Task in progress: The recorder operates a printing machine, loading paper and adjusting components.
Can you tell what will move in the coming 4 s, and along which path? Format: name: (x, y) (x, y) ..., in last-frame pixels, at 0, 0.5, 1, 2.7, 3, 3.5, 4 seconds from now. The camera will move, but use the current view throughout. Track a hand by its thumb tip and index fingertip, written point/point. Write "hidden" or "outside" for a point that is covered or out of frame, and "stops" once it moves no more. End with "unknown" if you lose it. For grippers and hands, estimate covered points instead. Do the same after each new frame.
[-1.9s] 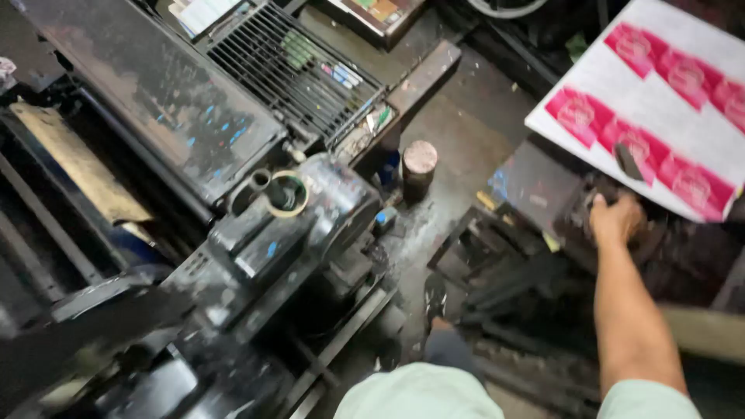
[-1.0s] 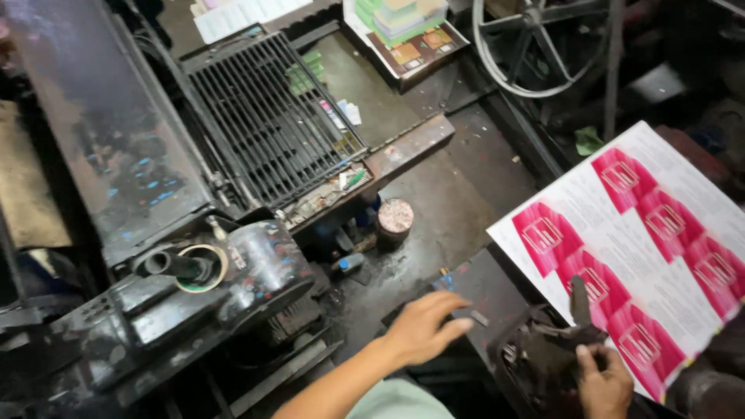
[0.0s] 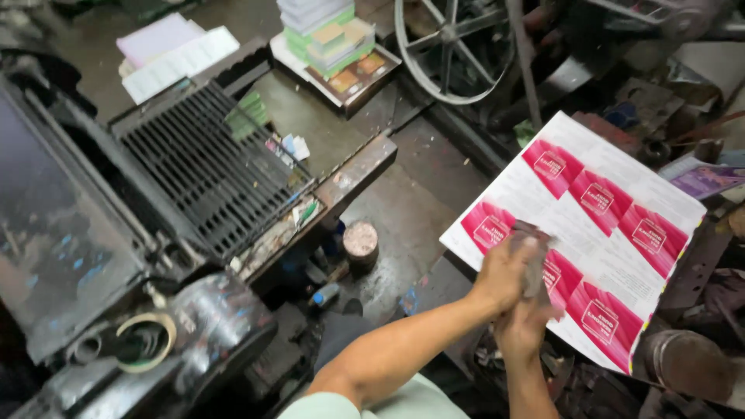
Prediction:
dark cleaning rag: (531, 261) (492, 237) (467, 240) hidden hidden hidden hidden
left hand: (534, 243)/(543, 240) (496, 210)/(515, 229) (474, 227)/(487, 230) (303, 225)/(301, 225) (292, 211)/(289, 210) (299, 206)/(296, 206) (321, 187)/(314, 190)
right hand: (569, 311)/(534, 250) (633, 268)/(576, 197) (481, 299)/(459, 259) (517, 325)/(545, 323) (432, 214)/(451, 203) (410, 183)/(422, 176) (404, 155)/(408, 149)

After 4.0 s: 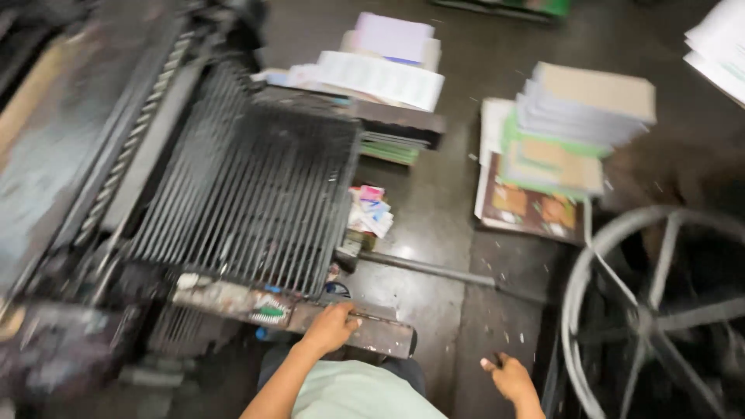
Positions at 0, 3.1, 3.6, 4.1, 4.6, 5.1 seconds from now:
right hand: (483, 360)/(499, 354) outside outside outside outside outside

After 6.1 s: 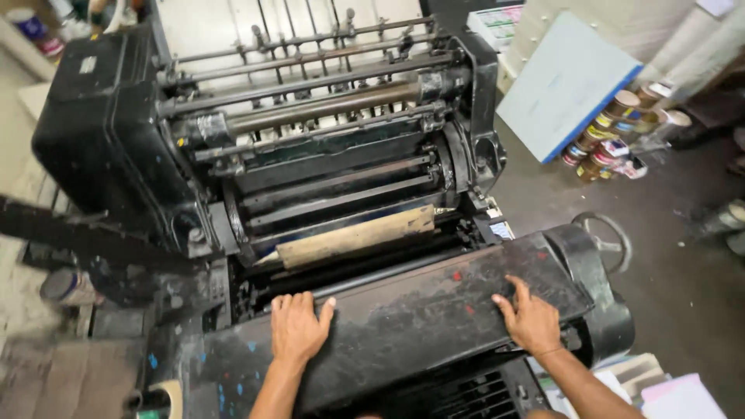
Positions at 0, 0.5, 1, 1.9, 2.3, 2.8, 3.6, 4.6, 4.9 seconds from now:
stained tan packing sheet: (355, 237) (355, 237) (355, 237) (353, 247) (357, 247) (375, 251) (369, 253) (352, 227) (358, 224)
left hand: (333, 301)/(310, 306) (333, 304)/(309, 309) (330, 307)/(307, 289) (323, 305)/(305, 286) (326, 304)/(305, 286) (326, 306)/(303, 287) (268, 264)/(255, 259) (252, 249)/(222, 227) (252, 243)/(233, 234)
right hand: (496, 300)/(510, 277) (494, 305)/(508, 284) (497, 305)/(512, 283) (416, 213)/(444, 203) (420, 215)/(436, 207) (444, 197)/(433, 200) (450, 211)/(448, 200) (458, 207)/(448, 177) (450, 202)/(456, 187)

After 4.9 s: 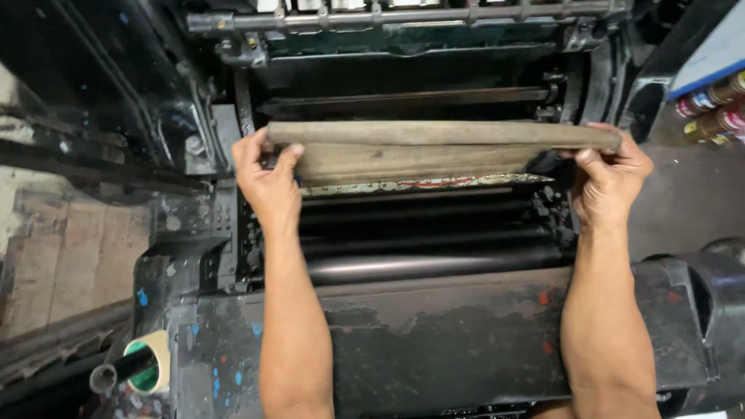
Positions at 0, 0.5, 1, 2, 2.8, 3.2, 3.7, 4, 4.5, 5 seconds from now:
stained tan packing sheet: (433, 149) (437, 163) (415, 169) (422, 176) (423, 176) (425, 167) (423, 158) (414, 158) (411, 157) (422, 161)
left hand: (298, 147)/(276, 130) (301, 136)/(295, 156) (305, 154)/(300, 162) (372, 208)/(368, 173) (357, 194)/(362, 166) (373, 200)/(376, 166) (380, 215)/(374, 168) (382, 217)/(373, 169) (384, 219)/(373, 170) (386, 227)/(376, 179)
right hand: (573, 151)/(589, 131) (578, 137)/(608, 117) (505, 126)/(515, 116) (410, 156)/(431, 157) (413, 197)/(437, 157) (413, 158)/(441, 155) (443, 163)/(435, 138) (432, 89)/(443, 90) (418, 91)/(427, 105) (453, 78)/(458, 84)

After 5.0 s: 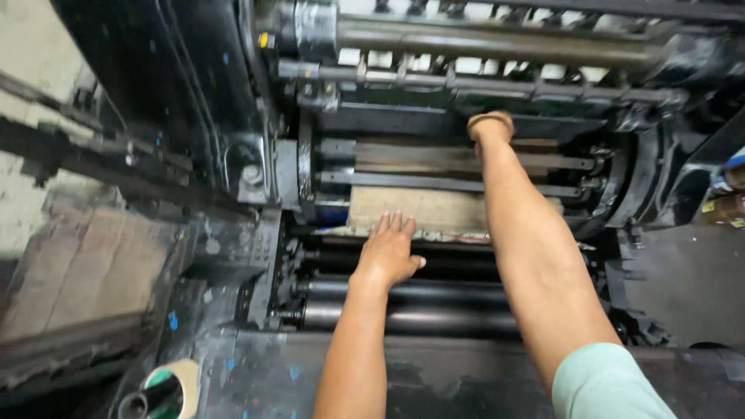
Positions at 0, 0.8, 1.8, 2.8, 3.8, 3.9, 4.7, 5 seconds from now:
stained tan packing sheet: (452, 198) (450, 191) (449, 177) (456, 176) (455, 179) (459, 180) (444, 183) (435, 183)
left hand: (421, 264)/(410, 216) (419, 258)/(407, 212) (381, 158)/(384, 163) (386, 173)/(388, 182) (389, 174)/(379, 176) (390, 176)/(389, 177) (435, 179)/(442, 188) (427, 189)/(432, 198)
right hand: (479, 120)/(483, 126) (495, 110)/(496, 108) (498, 176)/(500, 177) (512, 169)/(509, 172) (511, 175)/(512, 179) (512, 173)/(512, 176) (498, 179)/(497, 181) (528, 171)/(520, 173)

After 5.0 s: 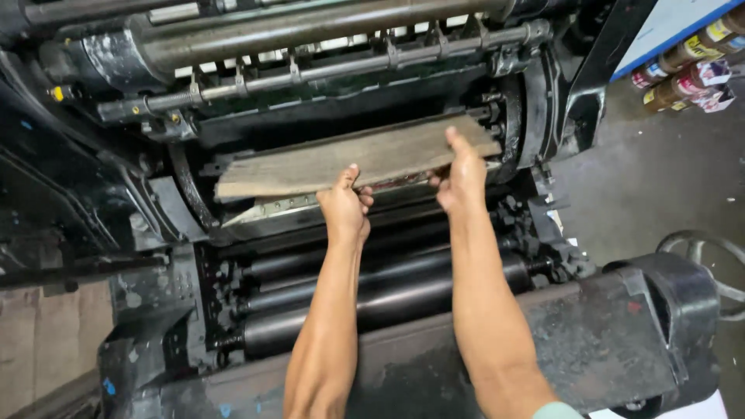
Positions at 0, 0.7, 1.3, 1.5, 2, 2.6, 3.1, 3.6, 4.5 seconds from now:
left hand: (352, 167)/(360, 175) (360, 166)/(368, 173) (358, 167)/(365, 171) (361, 171)/(365, 179) (363, 174)/(370, 182) (367, 155)/(368, 184) (329, 110)/(318, 129) (316, 108)/(307, 131) (324, 101)/(317, 119)
right hand: (447, 135)/(443, 139) (448, 138)/(451, 140) (442, 133)/(445, 136) (443, 137)/(440, 163) (363, 100)/(376, 106) (368, 105)/(384, 121) (363, 107)/(376, 123) (385, 93)/(409, 112) (373, 90)/(392, 109)

